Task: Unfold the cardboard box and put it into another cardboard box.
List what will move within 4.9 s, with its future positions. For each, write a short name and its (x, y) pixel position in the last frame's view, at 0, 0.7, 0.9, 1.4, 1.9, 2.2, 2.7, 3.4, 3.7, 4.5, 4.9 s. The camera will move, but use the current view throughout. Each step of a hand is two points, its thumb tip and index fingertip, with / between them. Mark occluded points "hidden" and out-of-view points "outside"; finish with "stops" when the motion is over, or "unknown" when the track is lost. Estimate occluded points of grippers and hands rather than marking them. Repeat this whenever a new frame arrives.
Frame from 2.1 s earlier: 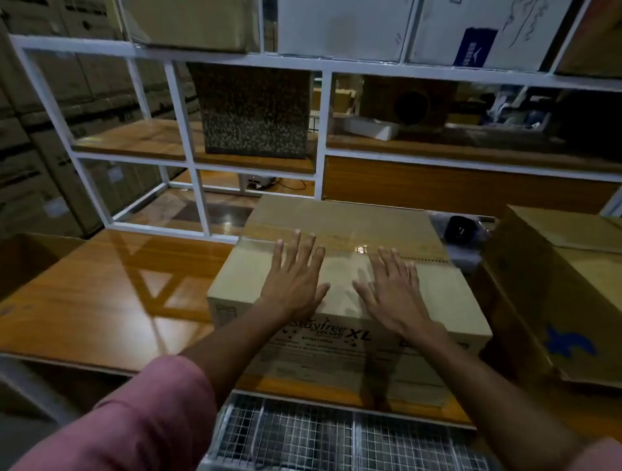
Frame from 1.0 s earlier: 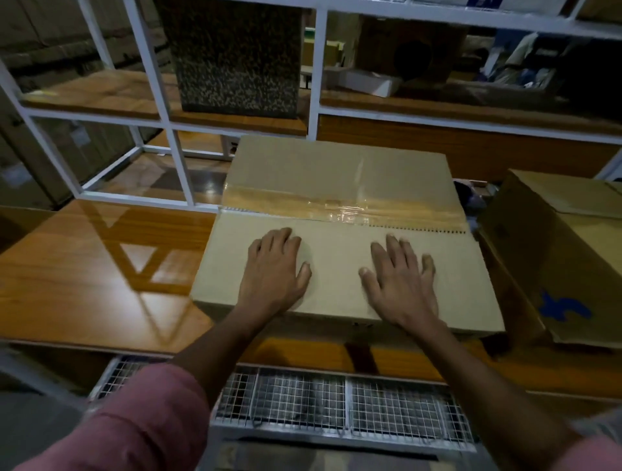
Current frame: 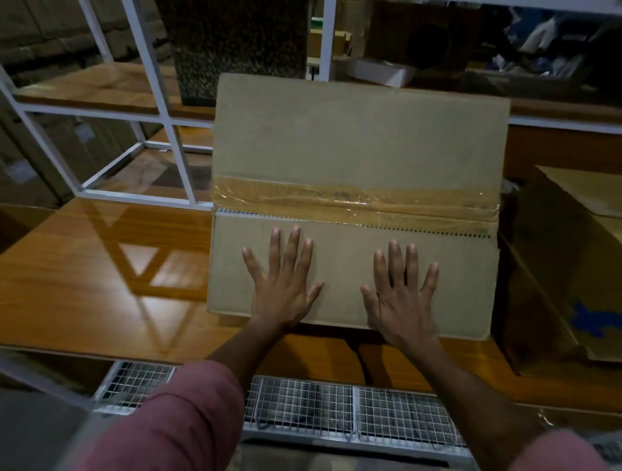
large taped tan cardboard box: (357, 209) (355, 208) (357, 212) (356, 216) (351, 215) (350, 223) (362, 268) (359, 266) (357, 258) (371, 300) (355, 287)
left hand: (321, 280)/(302, 238) (316, 313)/(305, 266) (317, 315)/(303, 271) (330, 216)/(317, 167) (328, 157)/(319, 67) (327, 164)/(319, 78) (316, 235)/(315, 139) (318, 154)/(295, 159) (320, 155)/(302, 157) (292, 289)/(284, 242) (301, 319)/(290, 266)
right hand: (367, 288)/(386, 251) (365, 319)/(373, 278) (364, 326)/(370, 287) (370, 221)/(380, 168) (361, 153)/(378, 67) (360, 156)/(379, 79) (365, 212)/(387, 144) (409, 171)/(415, 167) (411, 170)/(412, 161) (449, 298)/(461, 245) (411, 331)/(428, 287)

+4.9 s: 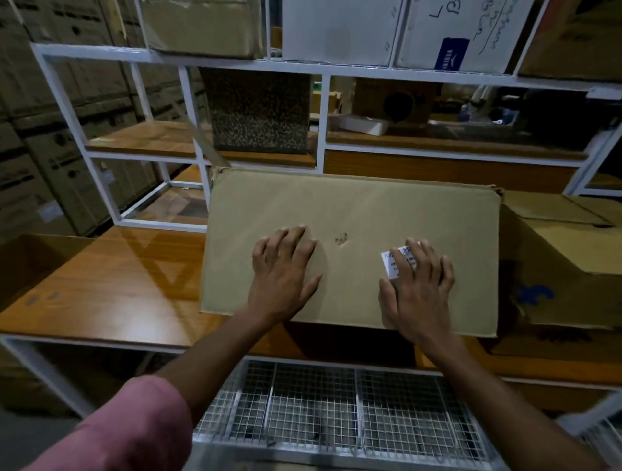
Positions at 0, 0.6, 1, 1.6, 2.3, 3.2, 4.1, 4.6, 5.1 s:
large taped tan cardboard box: (350, 254) (338, 273) (338, 275) (333, 267) (337, 265) (327, 280) (290, 276) (294, 286) (297, 286)
left hand: (315, 277)/(307, 243) (311, 286)/(304, 255) (317, 277)/(305, 266) (310, 253)/(299, 252) (332, 176)/(316, 186) (340, 304)/(336, 297) (286, 309)/(279, 303) (325, 270)/(329, 254) (354, 310)/(340, 304)
right hand: (387, 281)/(396, 254) (376, 294)/(380, 272) (365, 284)/(368, 275) (342, 260)/(345, 251) (351, 175)/(360, 190) (342, 307)/(337, 295) (302, 315)/(297, 299) (325, 319)/(325, 295) (383, 279)/(399, 251)

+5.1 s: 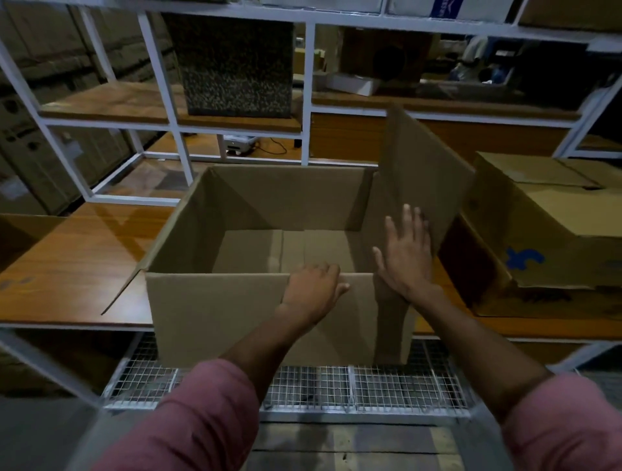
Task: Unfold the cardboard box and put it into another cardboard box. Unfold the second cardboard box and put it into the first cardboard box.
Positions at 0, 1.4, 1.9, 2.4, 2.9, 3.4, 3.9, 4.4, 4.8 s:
large taped tan cardboard box: (287, 260) (311, 252) (316, 257) (274, 247) stops
yellow-brown Flipkart cardboard box: (549, 218) (549, 218) (549, 218) (549, 218) (549, 218) (593, 222) (565, 227) (609, 183) outside
left hand: (347, 282)/(332, 277) (320, 287)/(316, 274) (340, 293)/(317, 273) (444, 242)/(423, 229) (531, 218)/(512, 195) (562, 185)/(535, 168) (545, 175)/(511, 167) (578, 146)/(561, 112) (564, 171)/(562, 114)
right hand: (376, 249)/(392, 220) (411, 294)/(425, 288) (411, 293)/(425, 286) (448, 236)/(457, 217) (548, 198)/(560, 185) (609, 194)/(620, 189) (612, 174)/(612, 170) outside outside

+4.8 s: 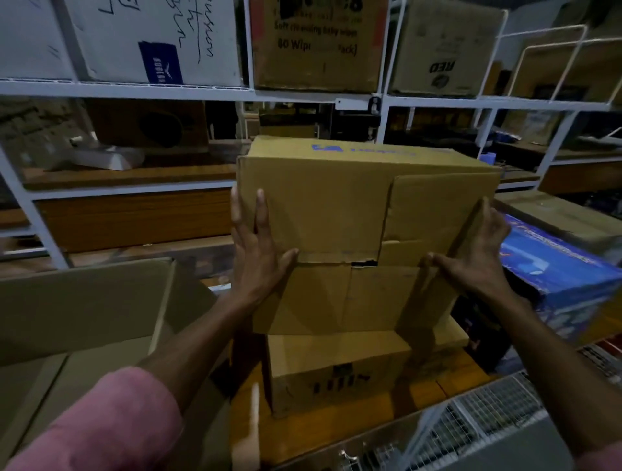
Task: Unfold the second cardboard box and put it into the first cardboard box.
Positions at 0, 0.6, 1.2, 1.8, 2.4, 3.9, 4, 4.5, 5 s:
yellow-brown Flipkart cardboard box: (362, 238) (373, 238) (379, 207) (386, 277) (377, 312) (396, 301) (391, 311) (376, 316) (378, 303)
left hand: (298, 249)/(255, 190) (297, 231)/(258, 169) (288, 209)/(272, 167) (290, 347)/(273, 331) (326, 364)/(312, 315) (344, 187)/(321, 202) (348, 229)/(328, 243) (335, 335)/(329, 303) (348, 306)/(338, 301)
right hand: (426, 254)/(485, 196) (434, 236)/(491, 171) (454, 215)/(485, 171) (451, 332)/(479, 310) (378, 329)/(386, 301) (369, 207)/(374, 220) (369, 240)/(369, 244) (354, 324)/(349, 288) (356, 293)/(364, 300)

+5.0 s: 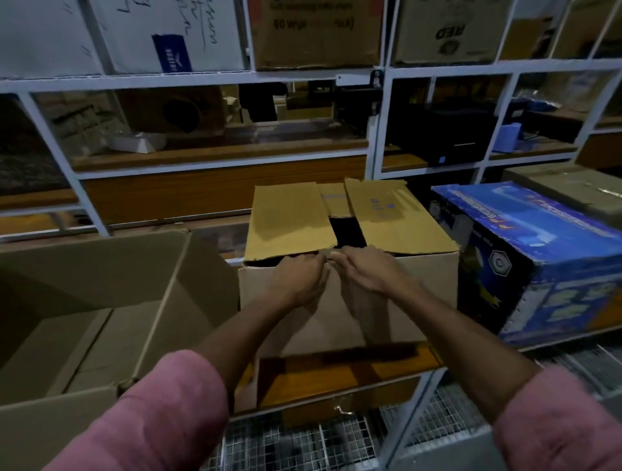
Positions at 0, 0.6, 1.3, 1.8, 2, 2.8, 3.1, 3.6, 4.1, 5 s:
yellow-brown Flipkart cardboard box: (348, 262) (351, 262) (353, 262) (341, 281) (340, 275) (346, 286) (341, 261) (339, 249) (336, 261) (341, 266)
left hand: (327, 267)/(320, 263) (362, 258)/(349, 258) (353, 279)/(329, 283) (313, 261)/(286, 272) (308, 264)/(283, 271) (312, 271)/(302, 272) (317, 218)/(308, 189) (316, 212)/(304, 186) (315, 221)/(308, 199) (291, 318)/(269, 279)
right hand: (333, 255)/(345, 263) (412, 226)/(433, 228) (375, 285)/(377, 283) (353, 293)/(354, 292) (349, 301)/(347, 293) (335, 273)/(326, 273) (321, 209)/(326, 180) (319, 204)/(323, 180) (325, 220)/(328, 216) (410, 304)/(434, 273)

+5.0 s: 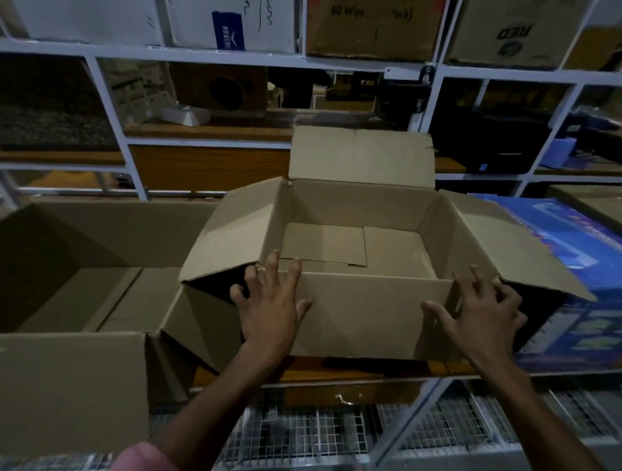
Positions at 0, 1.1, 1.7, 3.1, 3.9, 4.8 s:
yellow-brown Flipkart cardboard box: (364, 257) (332, 195) (6, 185) outside (9, 278) outside
left hand: (310, 299)/(294, 259) (233, 268)/(215, 230) outside outside outside outside/(23, 273)
right hand: (429, 305)/(460, 278) (427, 279)/(449, 253) (150, 255)/(165, 225) (68, 239)/(112, 210) (79, 302)/(105, 303) (47, 259)/(86, 277)

